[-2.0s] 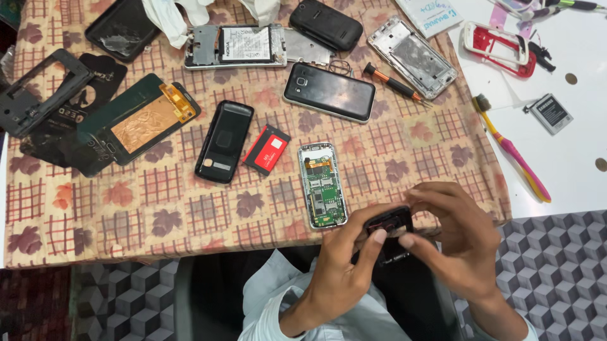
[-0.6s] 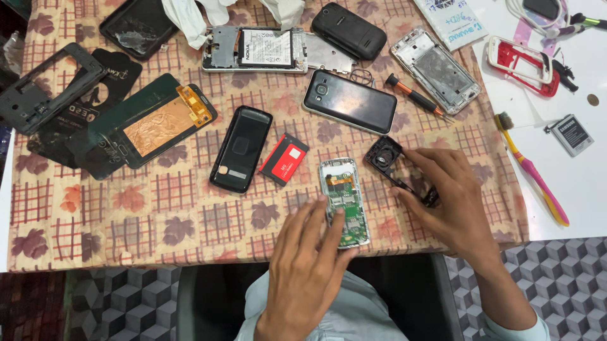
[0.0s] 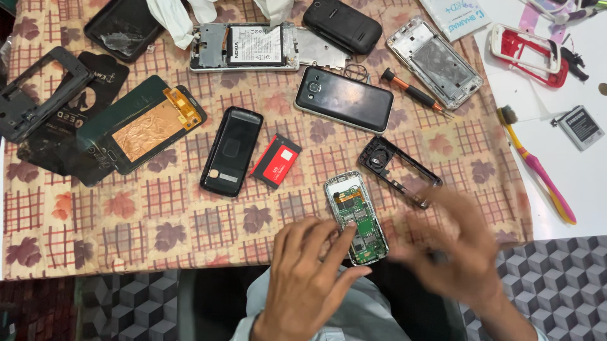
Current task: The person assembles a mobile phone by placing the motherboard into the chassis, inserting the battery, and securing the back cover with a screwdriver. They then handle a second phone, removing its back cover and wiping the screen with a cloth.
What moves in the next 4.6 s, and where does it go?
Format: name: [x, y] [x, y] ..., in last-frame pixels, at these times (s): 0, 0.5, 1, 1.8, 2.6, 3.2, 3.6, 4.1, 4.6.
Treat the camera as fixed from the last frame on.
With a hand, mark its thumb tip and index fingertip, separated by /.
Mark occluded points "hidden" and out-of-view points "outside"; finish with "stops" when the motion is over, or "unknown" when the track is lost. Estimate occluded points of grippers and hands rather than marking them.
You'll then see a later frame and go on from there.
green motherboard with white-backed display: [357, 218] [361, 216] [393, 231] [391, 213] [354, 203] stops
silver phone front chassis with keypad: [357, 218] [360, 218] [394, 236] [389, 221] [353, 204] stops
left hand: [365, 272]/[349, 228] [338, 239]/[353, 196] [369, 236]/[380, 217] [352, 228]/[361, 214] [330, 231]/[336, 216] [329, 238]/[336, 219] [328, 236]/[335, 216] [325, 225]/[323, 187] [325, 222]/[322, 186]
right hand: [382, 250]/[401, 212] [379, 261]/[370, 244] [441, 240]/[433, 236] [415, 230]/[414, 226] [386, 236]/[391, 222] [412, 198]/[427, 148] [419, 187]/[427, 158] [390, 237]/[394, 214] [388, 235]/[385, 217]

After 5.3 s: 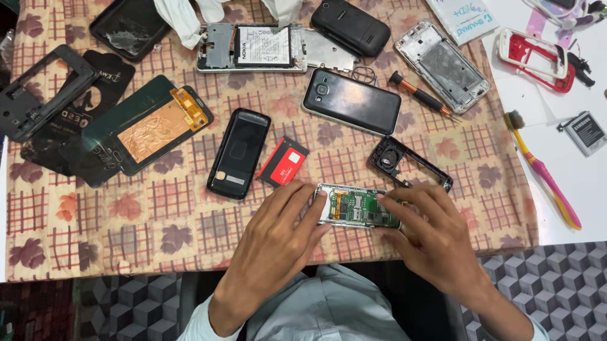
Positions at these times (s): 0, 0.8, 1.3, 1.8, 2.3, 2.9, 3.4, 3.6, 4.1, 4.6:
green motherboard with white-backed display: [357, 207] [409, 191] [467, 184] [413, 231] [376, 222] [361, 226] [337, 219] [360, 228] [363, 226] [363, 209]
left hand: [324, 229]/[319, 193] [322, 230]/[324, 186] [350, 246]/[351, 215] [366, 244]/[343, 176] [351, 227]/[340, 171] [337, 230]/[340, 206] [303, 224]/[302, 203] [340, 230]/[342, 209] [347, 224]/[353, 202] [327, 231]/[322, 192]
right hand: [376, 235]/[381, 198] [429, 209]/[433, 183] [488, 203]/[489, 173] [431, 243]/[433, 220] [399, 234]/[402, 210] [403, 223]/[406, 199] [400, 235]/[405, 221] [372, 263]/[377, 250] [357, 244]/[360, 221] [364, 231]/[366, 206]

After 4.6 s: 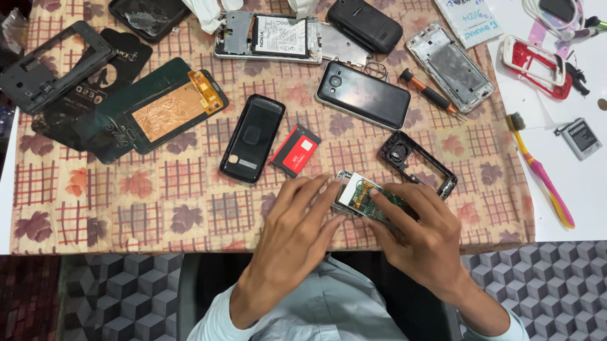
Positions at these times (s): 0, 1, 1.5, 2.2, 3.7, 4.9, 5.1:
green motherboard with white-backed display: [374, 199] [371, 200] [373, 199] [371, 199] [360, 198] [369, 197] [368, 195]
silver phone front chassis with keypad: [371, 201] [368, 201] [369, 201] [368, 201] [357, 201] [363, 200] [362, 198]
left hand: [338, 218]/[336, 180] [333, 214]/[339, 180] [338, 207]/[338, 186] [336, 204]/[341, 186] [322, 225]/[336, 197] stops
right hand: [372, 221]/[376, 196] [362, 225]/[365, 197] [370, 220]/[364, 191] [361, 226]/[361, 198] [360, 224]/[362, 201] [367, 223]/[350, 194] [365, 220]/[351, 194]

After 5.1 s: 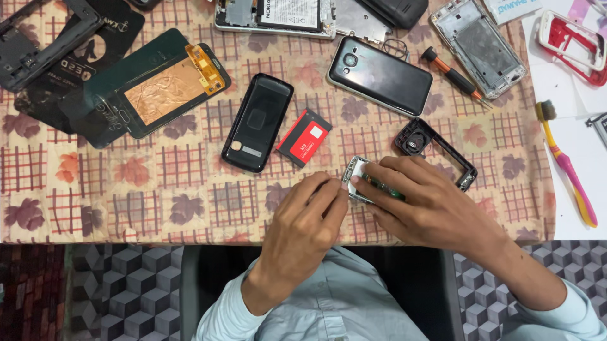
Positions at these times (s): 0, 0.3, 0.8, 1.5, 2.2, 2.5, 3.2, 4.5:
black phone mid-frame with speaker: [435, 154] [435, 154] [435, 154] [435, 154] [435, 154] [435, 154] [436, 157] [401, 189]
green motherboard with white-backed display: [379, 185] [379, 183] [376, 185] [382, 185] [388, 188] [386, 186] [389, 190] [391, 197]
silver phone front chassis with keypad: [373, 188] [373, 186] [371, 187] [381, 186] [386, 188] [383, 187] [386, 190] [386, 199]
left hand: [331, 214]/[340, 187] [330, 215]/[341, 186] [328, 216]/[346, 184] [359, 215]/[381, 187] [365, 218]/[386, 192] [366, 219]/[386, 190] [369, 220]/[385, 195] [351, 214]/[354, 163]
right hand: [375, 210]/[361, 184] [374, 211]/[360, 184] [369, 216]/[360, 184] [400, 219]/[397, 195] [424, 212]/[429, 203] [413, 234]/[427, 226] [433, 183]/[455, 135] [400, 212]/[413, 188]

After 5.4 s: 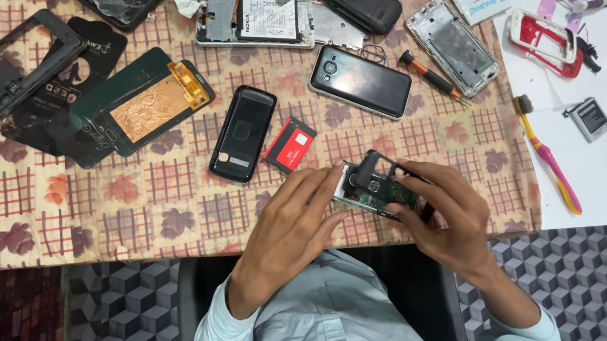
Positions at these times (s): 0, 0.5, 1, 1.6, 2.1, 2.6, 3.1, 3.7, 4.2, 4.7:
black phone mid-frame with speaker: [389, 184] [371, 189] [369, 189] [370, 190] [371, 190] [356, 187] [357, 190] [355, 193] [354, 199] [357, 203]
green motherboard with white-backed display: [377, 194] [377, 198] [376, 197] [378, 195] [372, 196] [356, 185] [356, 186] [360, 193] [358, 199] [361, 203]
silver phone front chassis with keypad: [372, 201] [367, 206] hidden hidden hidden [354, 196] [355, 198] [355, 207] [353, 213] [357, 218]
left hand: [340, 218]/[338, 163] [340, 221]/[337, 161] [342, 221]/[340, 164] [344, 203]/[347, 162] [345, 202]/[352, 167] [324, 198]/[347, 165] [325, 200]/[344, 176] [302, 211]/[323, 188] [297, 218]/[320, 193] [293, 221]/[314, 193]
right hand: [390, 207]/[402, 178] [372, 213]/[376, 181] [370, 212]/[375, 179] [368, 213]/[372, 174] [365, 215]/[365, 171] [375, 208]/[367, 173] [370, 204]/[366, 177] [390, 207]/[391, 187] [396, 205]/[390, 194] [401, 207]/[408, 204]

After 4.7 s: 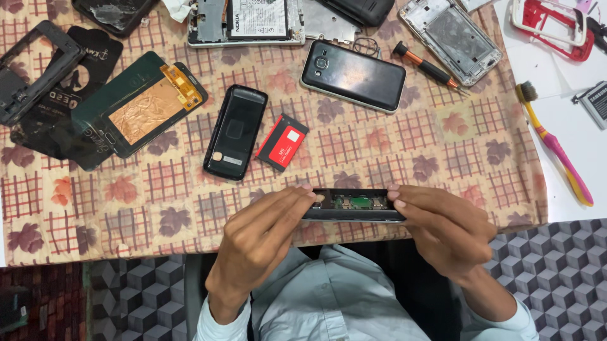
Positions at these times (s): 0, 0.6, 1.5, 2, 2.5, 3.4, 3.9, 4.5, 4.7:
black phone mid-frame with speaker: [349, 203] [344, 216] [360, 216] [346, 212] [346, 212] [351, 231] [370, 246] [358, 225] [349, 216]
green motherboard with white-backed display: [355, 202] [363, 219] [364, 215] [353, 211] [350, 213] [347, 228] [344, 223] [340, 218] [338, 217]
silver phone front chassis with keypad: [351, 217] [355, 223] [362, 231] [350, 227] [347, 227] [358, 272] [382, 259] [359, 235] [349, 229]
left hand: [287, 221]/[306, 193] [358, 240]/[366, 227] [346, 233]/[349, 209] [328, 231]/[332, 212] [323, 237]/[333, 212] [343, 269]/[348, 250] [370, 266]/[364, 252] [344, 235]/[339, 222] [308, 230]/[308, 214]
right hand: [397, 205]/[403, 202] [387, 243]/[389, 233] [382, 239]/[394, 224] [369, 227]/[375, 213] [356, 220]/[366, 212] [366, 286]/[365, 244] [426, 248]/[392, 235] [368, 230]/[379, 217] [384, 222]/[392, 210]

